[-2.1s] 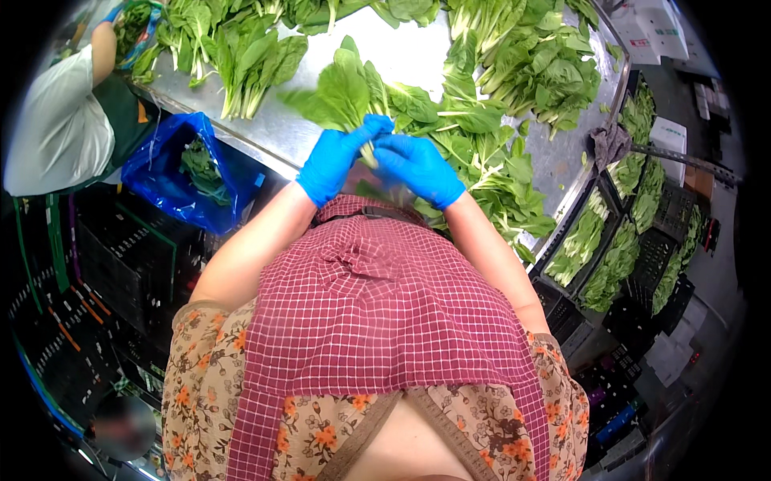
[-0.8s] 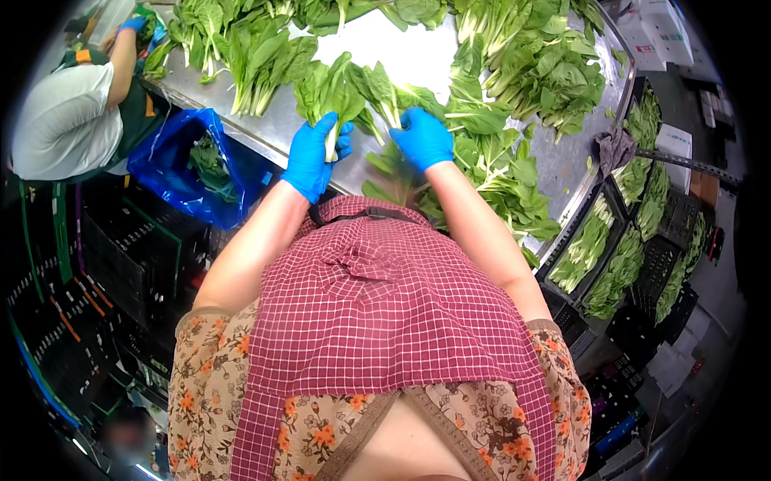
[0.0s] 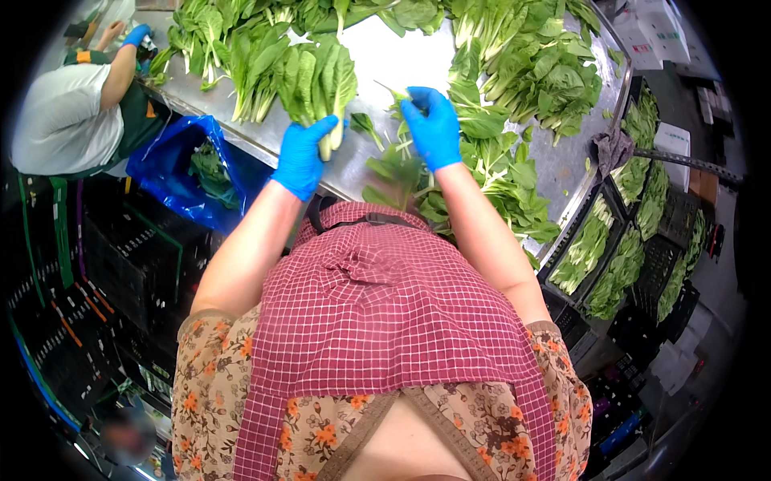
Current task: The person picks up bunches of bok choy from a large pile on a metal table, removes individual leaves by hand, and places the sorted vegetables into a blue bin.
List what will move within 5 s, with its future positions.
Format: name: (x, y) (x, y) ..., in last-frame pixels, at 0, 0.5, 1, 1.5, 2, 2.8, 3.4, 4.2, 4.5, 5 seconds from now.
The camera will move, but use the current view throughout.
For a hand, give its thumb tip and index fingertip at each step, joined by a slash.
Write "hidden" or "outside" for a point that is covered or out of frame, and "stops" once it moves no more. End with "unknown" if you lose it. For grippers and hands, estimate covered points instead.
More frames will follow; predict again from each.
bunch of trimmed bok choy: (318, 89) (262, 76) (264, 82) stops
small bok choy bunch: hidden hidden (463, 64) (454, 103) (449, 95) hidden hidden (396, 65) (385, 75) (337, 104)
large bunch of long-stemmed bok choy: (484, 28) (484, 28) (484, 28) (484, 28) (484, 28) (500, 21) (495, 16) (424, 55) stops
large bunch of leafy bok choy: (528, 70) (528, 70) (528, 70) (528, 70) (528, 70) (536, 75) (528, 83) (480, 64) stops
handful of loose bok choy leaves: (406, 113) (390, 140) (404, 155) (411, 178) (403, 179) (434, 156) (434, 156) (402, 163) (402, 172) (401, 173)
left hand: (330, 119)/(332, 113) (267, 116)/(239, 89) (371, 148)/(366, 114) (386, 165)/(390, 145) (439, 117)/(428, 108) (490, 63)/(457, 12) (472, 52)/(453, 14) (413, 88)/(409, 84) (403, 97)/(395, 92) (354, 114)/(363, 116)
right hand: (402, 105)/(411, 93) (398, 142)/(403, 121) (440, 94)/(446, 81) (424, 175)/(425, 152) (428, 178)/(420, 157) (486, 91)/(548, 104) (488, 102)/(530, 104) (423, 146)/(431, 123) (422, 165)/(426, 146) (414, 102)/(425, 101)

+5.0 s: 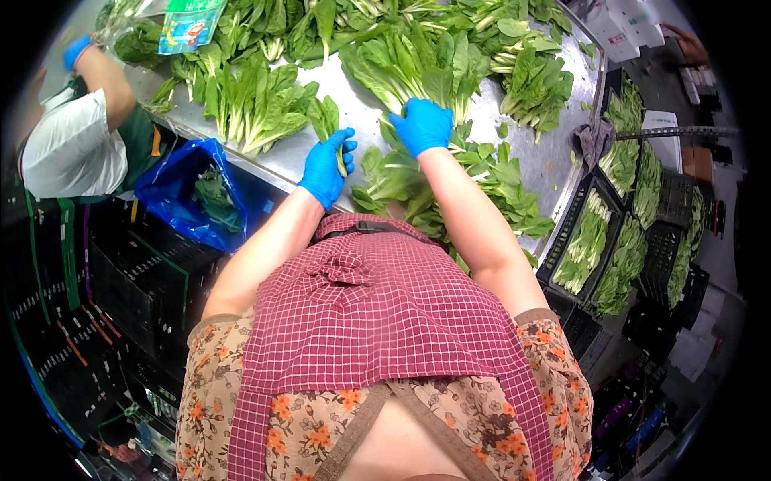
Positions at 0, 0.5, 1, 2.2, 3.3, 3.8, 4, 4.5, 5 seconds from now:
small bok choy bunch: (326, 125) (313, 115) (336, 103) (344, 119) (298, 102) (285, 109) (289, 105) (328, 127) (334, 122)
large bok choy head: hidden (342, 82) (328, 79) (402, 98) (341, 132) (342, 128) (333, 141) stops
slender bok choy stalk: hidden hidden hidden hidden hidden (346, 94) (346, 94) (347, 110) (347, 123)
left hand: (343, 134)/(351, 134) (333, 123)/(339, 124) (361, 126)/(363, 126) (370, 133)/(378, 143) (315, 105)/(328, 99) (302, 113)/(311, 107) (307, 111)/(314, 105) (349, 137)/(354, 135) (356, 143)/(360, 134)
right hand: (396, 118)/(407, 117) (397, 127)/(397, 130) (379, 144)/(385, 136) (391, 140)/(395, 133) (392, 173)/(396, 160) (413, 169)/(414, 158) (405, 148)/(409, 140) (376, 157)/(384, 154) (362, 172)/(375, 165)

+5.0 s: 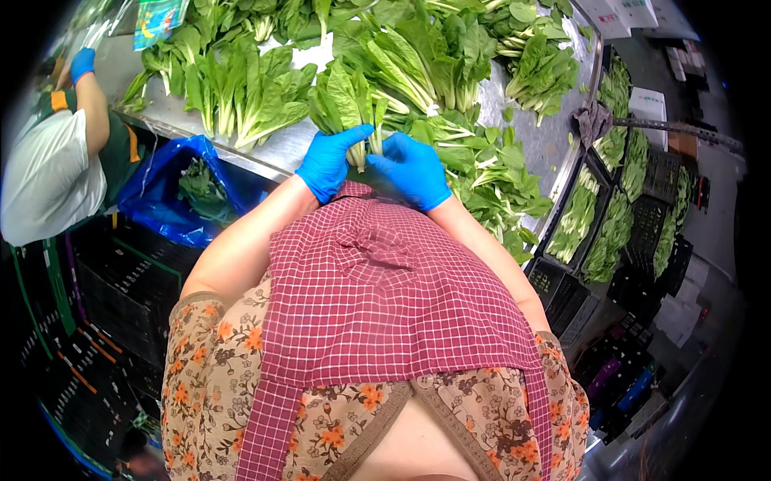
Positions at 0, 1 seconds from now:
small bok choy bunch: (342, 108) (298, 105)
left hand: (367, 131)/(369, 119) (329, 113)/(327, 103)
right hand: (373, 161)/(385, 152) (399, 115)/(407, 107)

